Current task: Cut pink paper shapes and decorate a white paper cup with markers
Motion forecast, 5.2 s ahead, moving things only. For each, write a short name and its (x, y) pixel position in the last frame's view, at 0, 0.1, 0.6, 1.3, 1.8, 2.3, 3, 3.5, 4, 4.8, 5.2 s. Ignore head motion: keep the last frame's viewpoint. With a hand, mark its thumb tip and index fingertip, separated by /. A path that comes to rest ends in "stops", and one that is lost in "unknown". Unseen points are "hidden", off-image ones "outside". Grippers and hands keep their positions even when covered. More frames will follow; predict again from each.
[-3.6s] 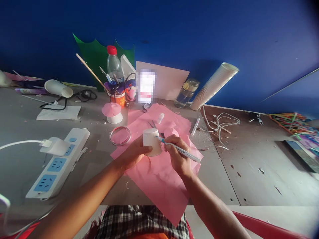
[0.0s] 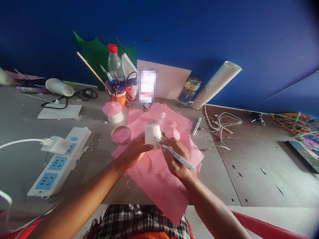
white paper cup: (153, 136) (153, 136) (153, 136) (151, 134) (153, 136) (153, 136) (151, 136) (150, 135) (149, 134) (125, 118) (131, 122)
white marker with blue band: (176, 155) (175, 155) (175, 154) (179, 156) (178, 153) (181, 150) (182, 146) (186, 149) (191, 144) (154, 158) (160, 154)
left hand: (155, 146)/(158, 133) (156, 146)/(158, 133) (156, 146)/(158, 133) (156, 144)/(158, 135) (156, 146)/(158, 135) (154, 145)/(159, 135) (148, 145)/(157, 134) (146, 143)/(153, 131) (146, 142)/(151, 131) (122, 126)/(127, 116) (136, 130)/(135, 120)
right hand: (166, 148)/(160, 145) (166, 148)/(160, 145) (165, 148)/(160, 145) (168, 150)/(163, 150) (167, 146)/(162, 144) (169, 144)/(165, 141) (172, 141)/(167, 139) (173, 145)/(168, 145) (184, 135)/(178, 128) (147, 158)/(141, 146) (154, 151)/(150, 142)

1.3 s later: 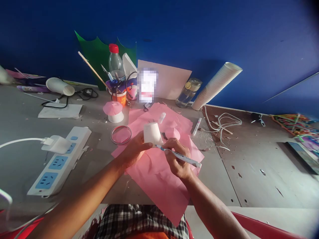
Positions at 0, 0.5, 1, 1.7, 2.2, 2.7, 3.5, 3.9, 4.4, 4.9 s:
white paper cup: (152, 134) (154, 136) (154, 136) (152, 136) (150, 135) (150, 134) (126, 118) (132, 122) (150, 135) (150, 134)
white marker with blue band: (179, 156) (178, 153) (181, 150) (182, 147) (186, 149) (191, 144) (155, 158) (160, 154) (177, 143) (158, 162)
left hand: (156, 144)/(158, 135) (156, 146)/(158, 135) (155, 145)/(159, 135) (148, 145)/(157, 134) (146, 143)/(153, 131) (146, 142)/(151, 131) (122, 125)/(127, 116) (137, 130)/(135, 120) (143, 140)/(146, 127) (132, 136)/(131, 137)
right hand: (168, 150)/(163, 150) (167, 146)/(162, 144) (169, 144)/(165, 142) (172, 141)/(167, 139) (173, 145)/(168, 145) (184, 136)/(178, 128) (147, 158)/(142, 146) (154, 151)/(150, 142) (169, 140)/(170, 129) (153, 158)/(149, 148)

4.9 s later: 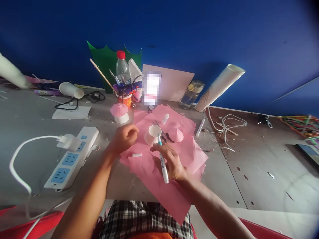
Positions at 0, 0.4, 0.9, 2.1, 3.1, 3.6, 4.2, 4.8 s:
white paper cup: (154, 135) (154, 135) (154, 135) (154, 135) (154, 135) (154, 135) (153, 134) (147, 130)
white marker with blue band: (162, 160) (176, 149) (171, 165) (166, 157) (163, 161) (169, 157) (170, 116) (170, 116)
blue marker's white cap: (137, 155) (139, 145) (141, 131) (152, 137) (151, 141) (159, 134) hidden hidden
left hand: (137, 135)/(136, 136) (138, 154)/(138, 154) (140, 127)/(140, 127) (151, 138)/(154, 134) (149, 144)/(152, 138) (145, 139)/(145, 127) (157, 141)/(151, 125) (151, 135)/(147, 125)
right hand: (157, 156)/(154, 146) (169, 144)/(168, 134) (164, 165)/(155, 151) (162, 157)/(158, 145) (158, 159)/(150, 161) (166, 154)/(160, 154) (179, 128)/(185, 120) (172, 131)/(169, 126)

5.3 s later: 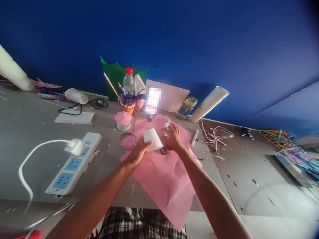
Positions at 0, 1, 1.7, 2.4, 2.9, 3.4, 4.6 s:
white paper cup: (153, 139) (156, 143) (157, 145) (158, 146) (151, 137) (156, 145) (155, 145)
small white glue stick: (166, 125) (184, 139) (190, 128) (185, 132) (184, 133) stops
left hand: (152, 141)/(154, 135) (153, 145)/(157, 137) (159, 153)/(157, 138) (159, 154)/(158, 140) (153, 144)/(148, 132) (158, 151)/(156, 138) (154, 153)/(153, 134)
right hand: (161, 134)/(161, 130) (179, 141)/(179, 134) (184, 136)/(183, 129) (184, 135)/(183, 131) (182, 137)/(181, 134) (179, 137)/(179, 139) (180, 137)/(180, 138)

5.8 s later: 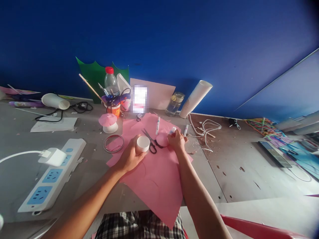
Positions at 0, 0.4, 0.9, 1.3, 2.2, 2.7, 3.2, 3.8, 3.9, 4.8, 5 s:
white marker with purple band: (186, 131) (186, 131) (199, 123) (151, 146) (166, 151) (170, 150) (193, 134) (168, 146) (166, 145) (156, 152) (156, 152)
purple marker's white cap: hidden (187, 128) (200, 115) (136, 143) (150, 160) hidden hidden hidden hidden hidden hidden
left hand: (145, 150)/(142, 134) (145, 151)/(140, 134) (144, 151)/(139, 134) (132, 147)/(130, 132) (152, 162)/(150, 166) (151, 164)/(148, 181) (135, 150)/(134, 156) (146, 155)/(140, 140) (145, 151)/(140, 140) (139, 145)/(148, 140) (145, 151)/(148, 139)
right hand: (172, 136)/(171, 134) (181, 137)/(183, 134) (199, 132)/(195, 126) (171, 146)/(167, 153) (161, 155)/(154, 160) (180, 147)/(171, 151) (195, 132)/(187, 132) (160, 145)/(160, 141) (157, 146)/(158, 140) (150, 156)/(146, 146) (149, 155)/(147, 146)

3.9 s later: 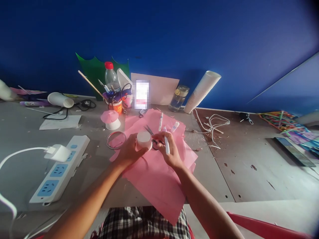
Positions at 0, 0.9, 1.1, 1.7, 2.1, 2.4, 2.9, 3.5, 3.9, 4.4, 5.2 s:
white paper cup: (144, 141) (142, 137) (142, 137) (145, 142) (147, 142) (148, 145) stops
white marker with purple band: (166, 142) (156, 150) (157, 149) (160, 146) (173, 146) (169, 153) (168, 158) (166, 157) (165, 159) (168, 158) (168, 158)
left hand: (147, 147)/(142, 136) (139, 141)/(149, 137) (145, 148)/(149, 135) (150, 151)/(140, 130) (147, 151)/(142, 134) (148, 153)/(144, 136) stops
right hand: (158, 143)/(159, 137) (151, 152)/(146, 143) (151, 152)/(148, 143) (156, 148)/(152, 144) (165, 147)/(164, 138) (165, 153)/(158, 147) (158, 153)/(156, 150) stops

